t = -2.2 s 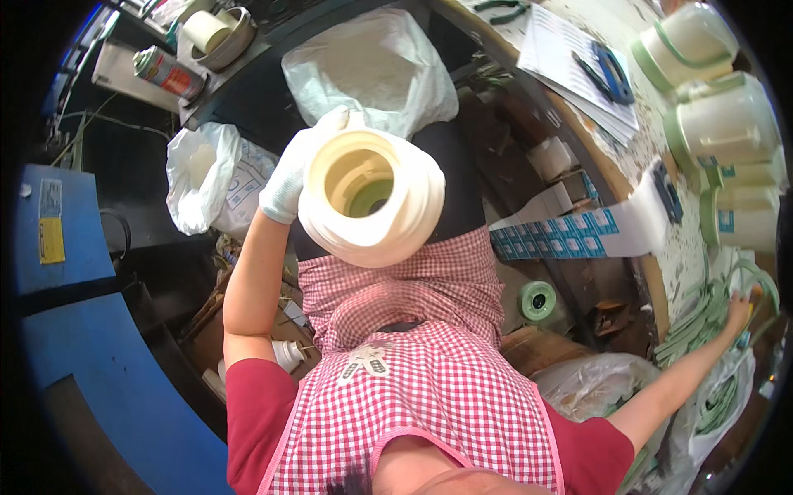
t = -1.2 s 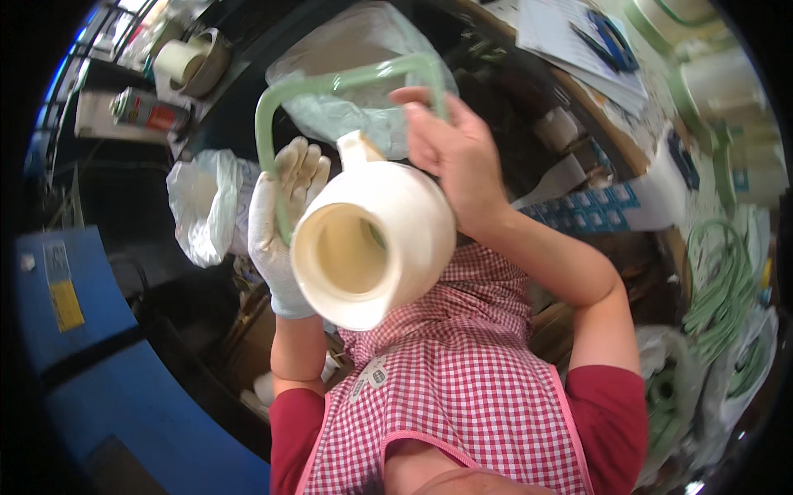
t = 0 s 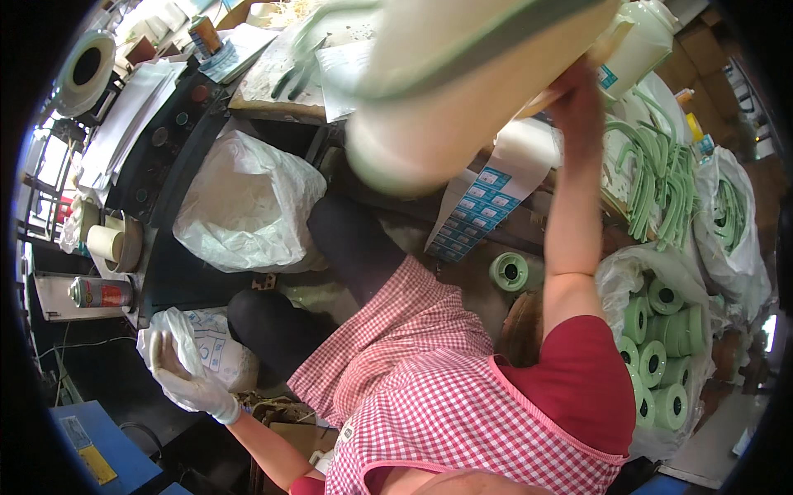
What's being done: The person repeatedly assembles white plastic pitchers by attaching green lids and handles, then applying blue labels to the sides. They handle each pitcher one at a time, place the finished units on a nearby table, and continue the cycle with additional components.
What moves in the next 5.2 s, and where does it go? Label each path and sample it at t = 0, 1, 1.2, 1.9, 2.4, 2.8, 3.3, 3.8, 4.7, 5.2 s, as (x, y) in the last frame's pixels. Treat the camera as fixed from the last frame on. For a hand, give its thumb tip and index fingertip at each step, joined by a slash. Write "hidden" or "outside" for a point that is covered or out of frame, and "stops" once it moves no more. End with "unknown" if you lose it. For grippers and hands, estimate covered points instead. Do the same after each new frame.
strip of blue labels: (486, 196) (486, 196) (495, 198) (511, 198) (662, 263) (500, 198) (505, 145) (509, 150) (507, 170) (505, 165)
dark blue utility knife: (529, 107) (529, 107) (525, 102) (568, 112) (568, 112) (568, 112) (555, 98) (511, 89) (519, 98) (519, 98)
blue barcode label: hidden hidden hidden hidden hidden hidden hidden hidden (487, 111) (544, 55)
left hand: (161, 370)/(157, 336) (321, 237)/(319, 221) (504, 166)/(514, 146) (530, 152)/(536, 132) (577, 347)/(583, 338) (490, 232)/(470, 201) (523, 179)/(510, 141) (518, 183)/(505, 143) (501, 167)/(488, 130) (499, 171)/(488, 136)
right hand: (583, 51)/(556, 49) (533, 135)/(549, 126) (525, 108)/(534, 87) (564, 162)/(564, 147) (736, 201)/(745, 163) (533, 103)/(525, 103) (543, 106)/(562, 103) (496, 98)/(505, 78) (488, 127)/(483, 110) (544, 52)/(546, 52)

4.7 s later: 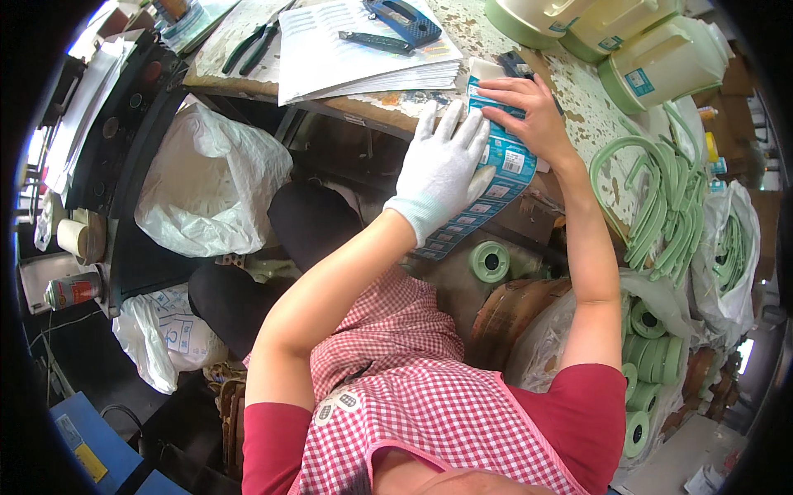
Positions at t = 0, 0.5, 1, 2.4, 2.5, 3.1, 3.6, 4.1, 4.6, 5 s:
strip of blue labels: (498, 173) (498, 170) (408, 230) stops
blue barcode label: (486, 94) (570, 41) (239, 294) (282, 389) (265, 374) (326, 342) (317, 346) (304, 350) (312, 424) (243, 393)
white plastic pitcher: hidden hidden (245, 480) (209, 354) (243, 316) (266, 298) (268, 300) (268, 299) (252, 338) (267, 362)
thin white plastic sprue: hidden hidden hidden hidden (118, 236) hidden hidden hidden (151, 246) hidden
left hand: (492, 168)/(483, 121) (488, 175)/(481, 129) (239, 307)/(247, 286) (158, 329)/(154, 287) (131, 265)/(144, 229) (175, 224)/(194, 215) (176, 222)/(194, 213) (180, 221)/(198, 213) (173, 304)/(162, 216) (223, 366)/(209, 257)
right hand: (484, 114)/(481, 92) (571, 37)/(572, 37) (241, 292)/(240, 267) (257, 372)/(252, 352) (239, 346)/(245, 336) (326, 328)/(325, 321) (317, 335)/(318, 327) (309, 362)/(312, 370) (178, 295)/(158, 249) (231, 370)/(256, 336)

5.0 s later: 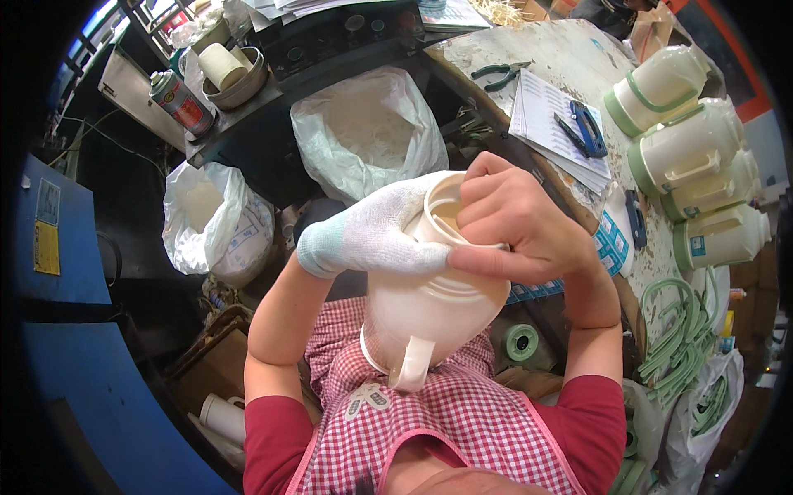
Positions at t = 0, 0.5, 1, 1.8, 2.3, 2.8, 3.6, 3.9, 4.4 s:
blue barcode label: (381, 306) (329, 221) (289, 207) hidden hidden hidden hidden hidden hidden
white plastic pitcher: (431, 291) (221, 247) (234, 237) (268, 246) (287, 243) (297, 248) (304, 248) stops
translucent sealing ring: hidden hidden hidden (396, 154) (441, 236) (342, 233) (341, 276) (391, 239) hidden
left hand: (456, 260)/(485, 184) (132, 305)/(121, 208) (224, 260)/(182, 214) (299, 268)/(237, 217) (322, 269)/(264, 211) (347, 274)/(309, 214) (364, 281)/(323, 220) (369, 284)/(334, 220) (373, 296)/(350, 233)
right hand: (454, 268)/(488, 257) (437, 36)/(435, 34) (392, 175)/(396, 170) (414, 148)/(413, 144) (446, 226)/(450, 211) (375, 277)/(332, 233) (367, 310)/(339, 276) (399, 275)/(371, 256) (371, 297)/(349, 281)

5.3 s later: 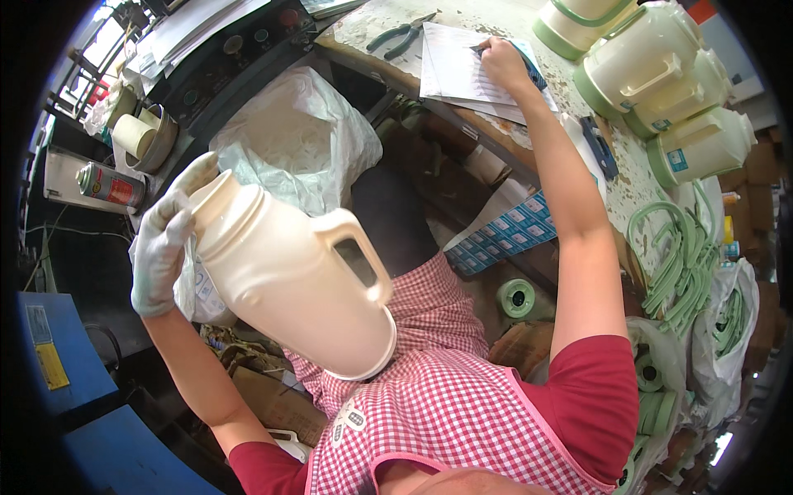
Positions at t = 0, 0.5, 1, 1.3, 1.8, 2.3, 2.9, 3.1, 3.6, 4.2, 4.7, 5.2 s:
white plastic pitcher: (297, 282) (331, 272) (320, 268) (323, 267) (326, 267) (322, 270) (217, 311) (196, 234) (195, 161) hidden outside outside
white plastic pitcher: hidden hidden hidden hidden hidden hidden hidden hidden hidden (329, 169) (321, 163) (314, 177)
left hand: (190, 208)/(210, 207) (282, 166)/(286, 157) (286, 246)/(271, 211) (296, 242)/(271, 208) (291, 237)/(270, 201) (349, 337)/(360, 316) (117, 425)/(49, 290) (136, 356)/(127, 313) (196, 311)/(233, 257) unknown
right hand: (480, 51)/(482, 48) (461, 44)/(479, 45) (326, 232)/(344, 227) (323, 232)/(344, 224) (377, 154)/(397, 148) (440, 50)/(455, 33) (376, 199)/(340, 214) (307, 65)/(304, 49) unknown

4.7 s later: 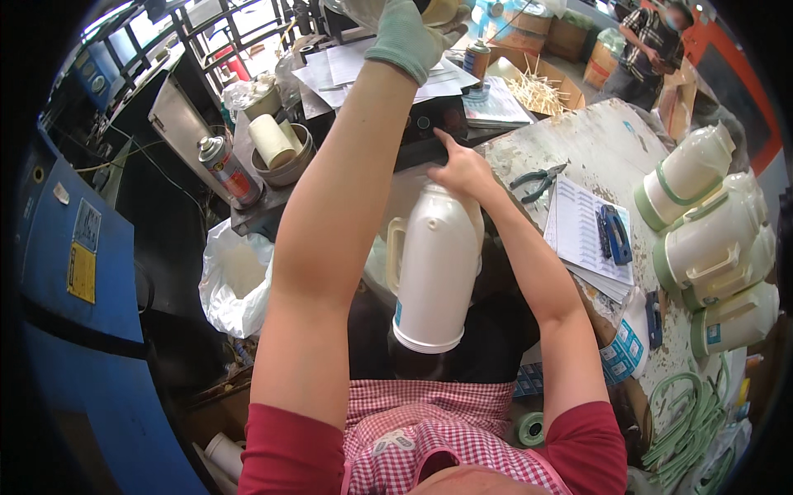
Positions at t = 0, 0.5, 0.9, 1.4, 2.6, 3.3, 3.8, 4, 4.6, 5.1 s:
white plastic pitcher: (390, 12) (413, 8) hidden hidden hidden hidden hidden hidden hidden hidden
white plastic pitcher: (436, 266) (449, 293) (581, 393) (362, 312) (403, 399) (387, 373) (396, 376) (401, 377) (407, 373) (415, 381)
round green base cap: hidden hidden hidden outside (429, 321) (384, 301) (392, 321) (395, 315) (408, 292) (421, 285)
left hand: outside (405, 12)/(420, 10) (295, 303)/(308, 280) (344, 216)/(362, 211) (342, 283)/(390, 267) (333, 331)/(333, 269) (380, 410)/(349, 299) (381, 386)/(353, 298) (369, 278)/(378, 270) (388, 250)/(403, 260)
right hand: (431, 171)/(440, 130) (457, 199)/(456, 190) (620, 358)/(634, 343) outside (498, 361)/(482, 283) (470, 269)/(415, 249) (408, 385)/(435, 308) (414, 376)/(439, 299) (413, 334)/(434, 281) (418, 303)/(431, 272)

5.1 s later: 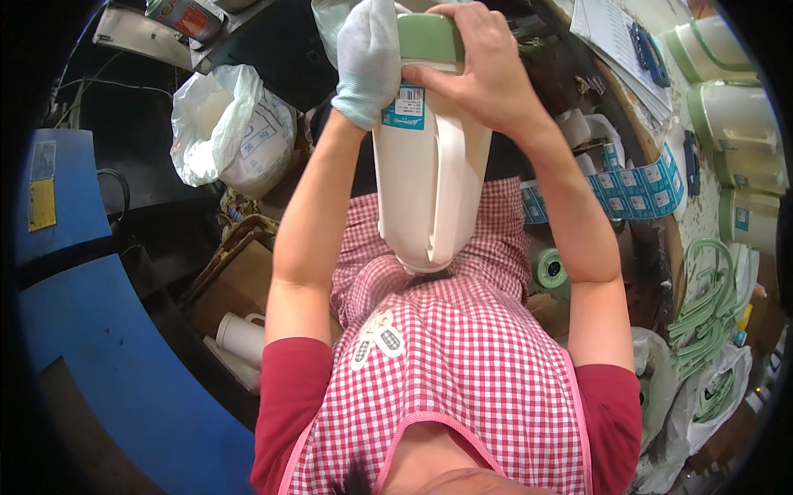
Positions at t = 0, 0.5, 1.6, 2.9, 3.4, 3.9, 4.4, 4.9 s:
white plastic pitcher: (429, 161) (441, 166) (414, 154) (456, 164) (420, 141) hidden hidden hidden
white plastic pitcher: (242, 338) (242, 338) (242, 338) (242, 338) (242, 338) (242, 338) (261, 353) (275, 280)
round green base cap: (425, 40) (438, 46) (410, 150) hidden (417, 136) hidden hidden hidden
green carrying handle: hidden hidden (607, 69) (415, 36) outside hidden hidden hidden
left hand: (377, 2)/(399, 18) (412, 28)/(415, 3) (379, 59)/(389, 67) (376, 90)/(399, 94) (324, 51)/(359, 63) (227, 228)/(234, 231) (275, 316)/(277, 325) (265, 310)/(269, 312)
right hand: (424, 59)/(438, 19) (425, 73)/(443, 26) (699, 89)/(675, 98) (497, 51)/(467, 55) (456, 32)/(415, 34) (681, 32)/(684, 36) (659, 23)/(661, 20) (654, 163)/(648, 167)

